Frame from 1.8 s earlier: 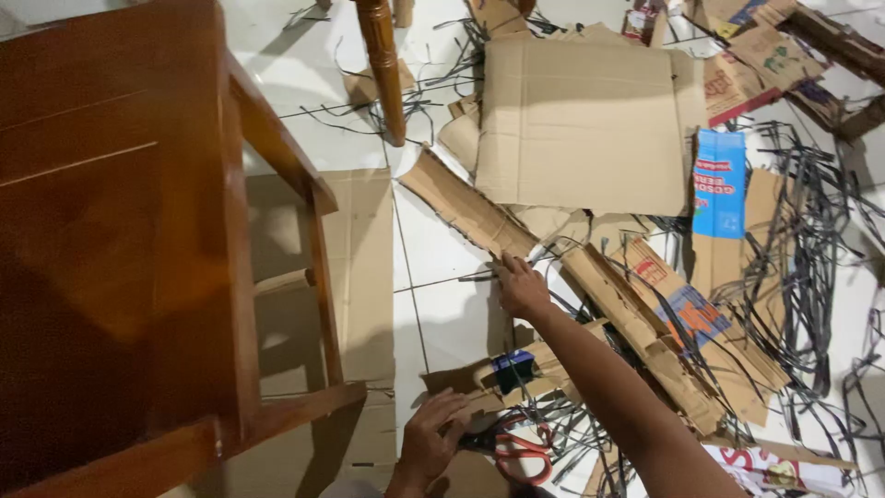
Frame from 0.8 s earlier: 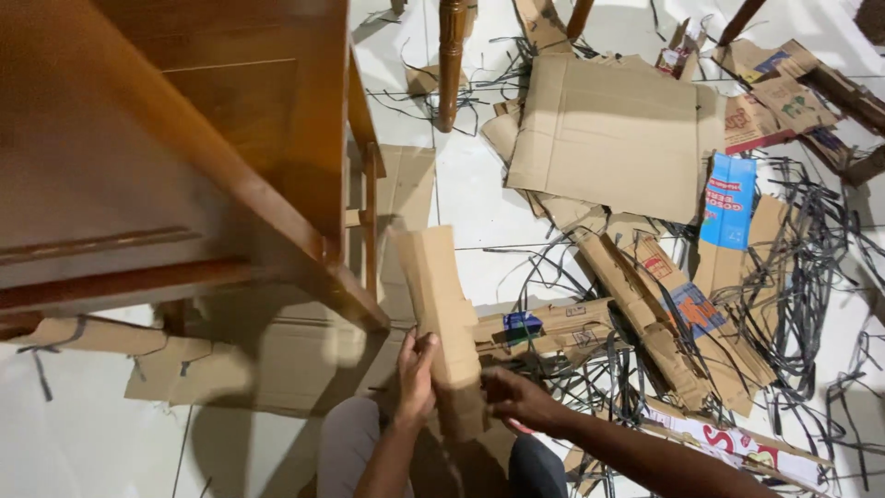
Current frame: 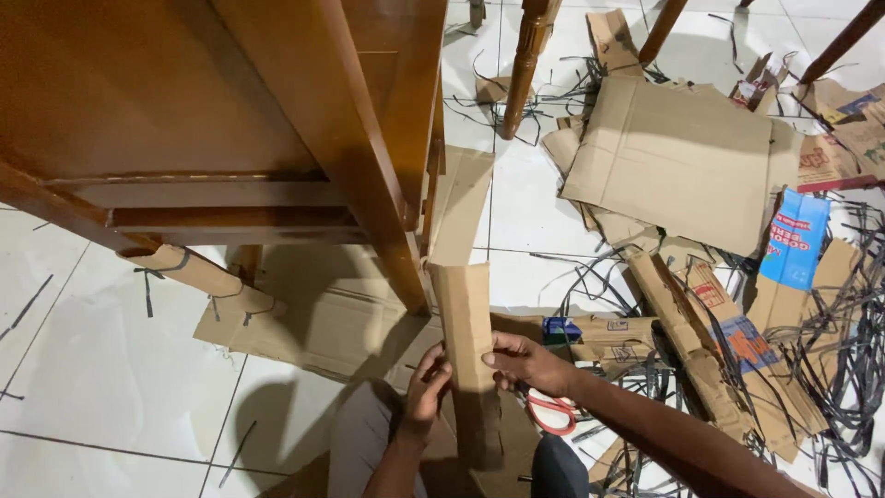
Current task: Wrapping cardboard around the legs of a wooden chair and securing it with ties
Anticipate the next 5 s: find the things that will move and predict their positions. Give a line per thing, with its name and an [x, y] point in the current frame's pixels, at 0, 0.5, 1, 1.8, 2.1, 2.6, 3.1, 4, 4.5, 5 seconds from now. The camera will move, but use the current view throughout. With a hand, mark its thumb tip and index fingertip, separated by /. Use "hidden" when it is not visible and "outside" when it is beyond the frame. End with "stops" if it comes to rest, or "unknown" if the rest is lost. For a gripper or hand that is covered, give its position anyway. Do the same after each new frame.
folded brown cardboard strip: [467, 360] [429, 309] [413, 291] [433, 313] [394, 328] [393, 311] [412, 272] [400, 265] [403, 268] [409, 273]
left hand: [448, 364]/[445, 340] [416, 330]/[409, 319] [404, 310]/[391, 300] [427, 318]/[438, 300] [436, 343]/[439, 332] [435, 304]/[385, 297] [436, 272]/[381, 271] [433, 274]/[410, 247] [430, 280]/[387, 259] [423, 299]/[420, 280]
right hand: [487, 360]/[469, 353] [458, 292]/[446, 289] [439, 283]/[430, 281] [495, 286]/[504, 284] [502, 296]/[500, 309] [466, 323]/[464, 325] [440, 286]/[432, 244] [391, 263]/[398, 267] [383, 269]/[377, 255] [393, 269]/[386, 257]

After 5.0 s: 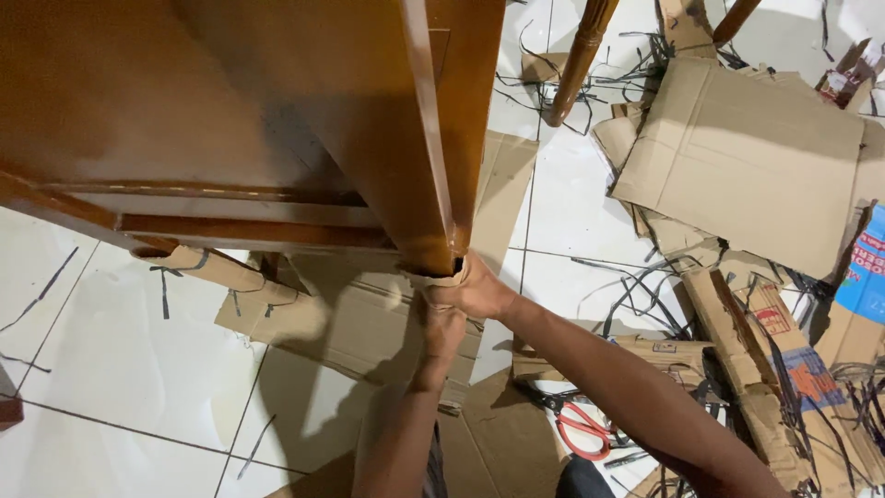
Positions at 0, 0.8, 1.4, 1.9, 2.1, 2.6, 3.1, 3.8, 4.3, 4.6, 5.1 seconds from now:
folded brown cardboard strip: [440, 282] [432, 302] [436, 310] [438, 314] [436, 317] [435, 315] [440, 308] [444, 304] [451, 321] [457, 324] [445, 329]
left hand: [450, 303]/[448, 283] [461, 334]/[439, 294] [455, 319]/[439, 287] [469, 313]/[458, 301] [471, 311]/[455, 298] [472, 310]/[463, 300] [478, 314]/[455, 297] [480, 311]/[454, 285] [479, 325]/[432, 290] [480, 324]/[422, 304] [471, 330]/[406, 322]
right hand: [428, 292]/[420, 277] [422, 319]/[414, 307] [426, 327]/[422, 270] [454, 352]/[467, 313] [448, 344]/[457, 322] [451, 343]/[461, 334] [461, 322]/[469, 280] [467, 336]/[470, 306] [538, 383]/[541, 348] [558, 389]/[561, 355] [573, 390]/[575, 356]

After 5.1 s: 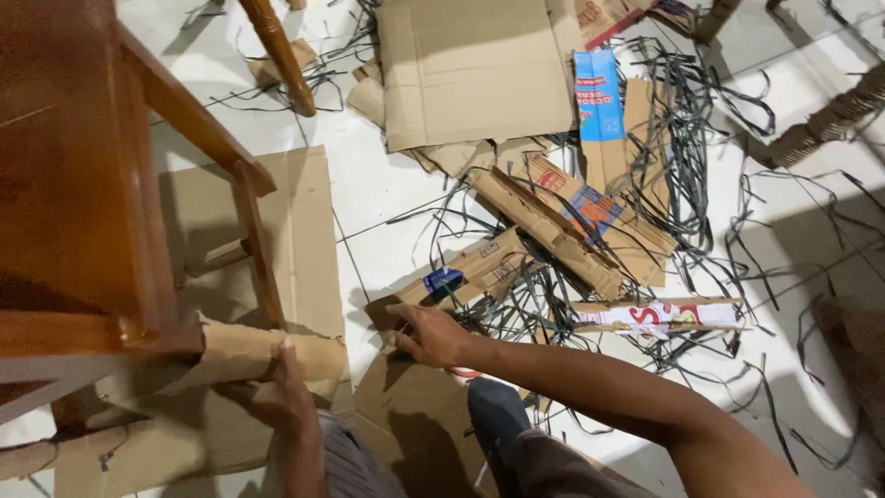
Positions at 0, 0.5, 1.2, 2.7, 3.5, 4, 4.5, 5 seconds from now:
short black plastic tie: hidden hidden [478, 347] [430, 327] [496, 391] [459, 377] [437, 324] [407, 327]
left hand: [284, 343]/[211, 378] [397, 369]/[376, 361] [452, 372]/[450, 362] [431, 363]/[446, 361] [483, 398]/[487, 390] [453, 379]/[458, 384] [427, 346]/[429, 333] [412, 334]/[419, 329]
right hand: [391, 336]/[387, 306] [470, 324]/[466, 316] [508, 331]/[505, 327] [543, 276]/[542, 286] [508, 329]/[521, 300] [447, 327]/[448, 312] [479, 243]/[492, 232] [436, 218]/[433, 212]

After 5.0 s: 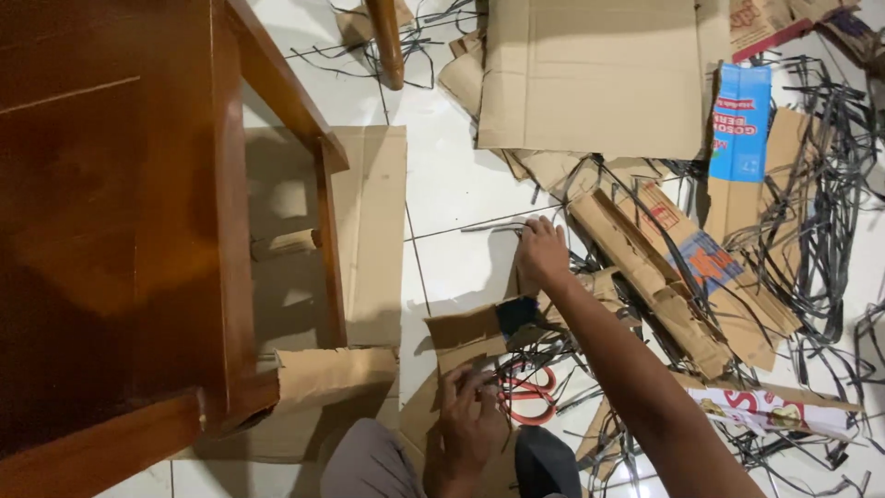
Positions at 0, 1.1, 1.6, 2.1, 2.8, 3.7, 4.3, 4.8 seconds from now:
folded brown cardboard strip: [336, 375] [336, 375] [336, 375] [336, 375] [336, 375] [293, 374] [296, 378] [292, 362]
black plastic tie: [503, 225] [469, 402] [541, 425] [487, 450] [401, 382] [390, 417] hidden hidden
left hand: [488, 388]/[494, 379] [353, 416]/[366, 397] [311, 456]/[317, 414] [425, 457]/[447, 444] [319, 458]/[254, 444] [306, 399]/[223, 383] [312, 424]/[201, 396] [344, 349]/[252, 347]
right hand: [524, 241]/[519, 231] [565, 418]/[565, 403] [740, 417]/[740, 418] [540, 483]/[526, 435] [433, 421]/[419, 407] [295, 398]/[268, 366] [292, 422]/[310, 397] [272, 441]/[280, 394]

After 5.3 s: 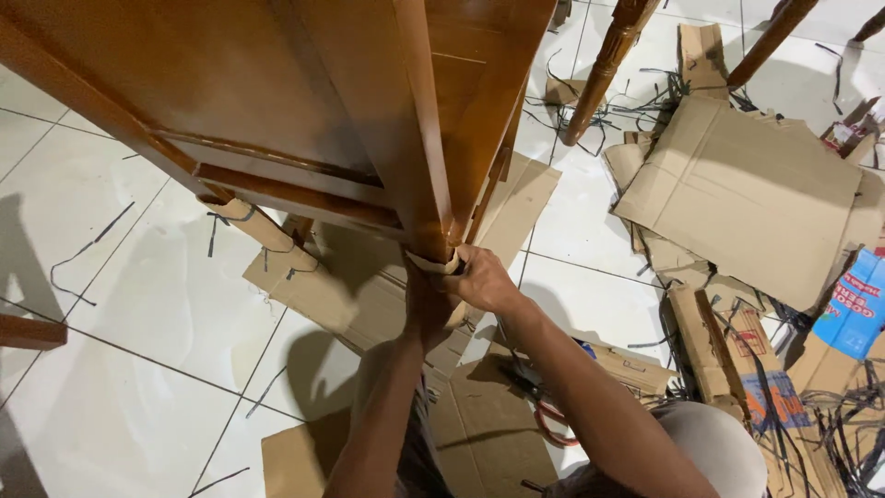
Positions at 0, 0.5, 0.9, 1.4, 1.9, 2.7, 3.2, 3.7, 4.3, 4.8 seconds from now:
black plastic tie: hidden [402, 264] [410, 275] [427, 298] [426, 303] [437, 301] [433, 299] [436, 303] [447, 304] [430, 309]
left hand: [457, 273]/[434, 234] [408, 273]/[397, 267] [402, 269]/[403, 274] [438, 291]/[439, 294] [438, 284]/[440, 285] [451, 283]/[448, 284] [449, 285]/[445, 283] [443, 282]/[443, 289] [444, 297]/[441, 286] [435, 295]/[446, 291]
right hand: [439, 279]/[442, 273] [429, 276]/[433, 273] [428, 274]/[438, 273] [442, 285]/[448, 258] [454, 282]/[455, 277] [458, 295]/[448, 283] [454, 302]/[445, 287] [448, 318]/[432, 309] [461, 296]/[454, 300] [425, 309]/[443, 322]

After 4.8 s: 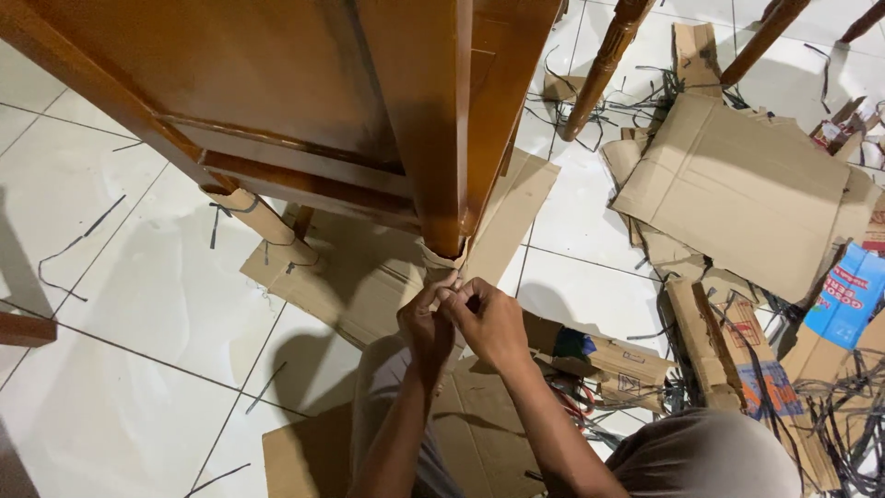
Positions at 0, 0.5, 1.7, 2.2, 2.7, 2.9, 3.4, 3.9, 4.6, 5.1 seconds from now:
black plastic tie: [445, 297] [452, 286] [449, 285] [447, 285] [459, 277] [449, 273] [444, 273] [443, 273] [449, 276] [458, 273]
left hand: [449, 284]/[460, 280] [444, 277]/[453, 267] [440, 272]/[440, 285] [433, 273]/[437, 279] [440, 272]/[444, 277] [440, 271]/[442, 278] [439, 274]/[441, 282] [443, 274]/[446, 277] [443, 282]/[449, 288] [436, 273]/[435, 280]
right hand: [441, 297]/[459, 311] [453, 289]/[462, 309] [470, 306]/[466, 322] [469, 304]/[470, 321] [470, 281]/[477, 292] [454, 274]/[450, 288] [448, 275]/[467, 273] [449, 269]/[460, 268] [461, 280]/[458, 288] [481, 268]/[476, 286]

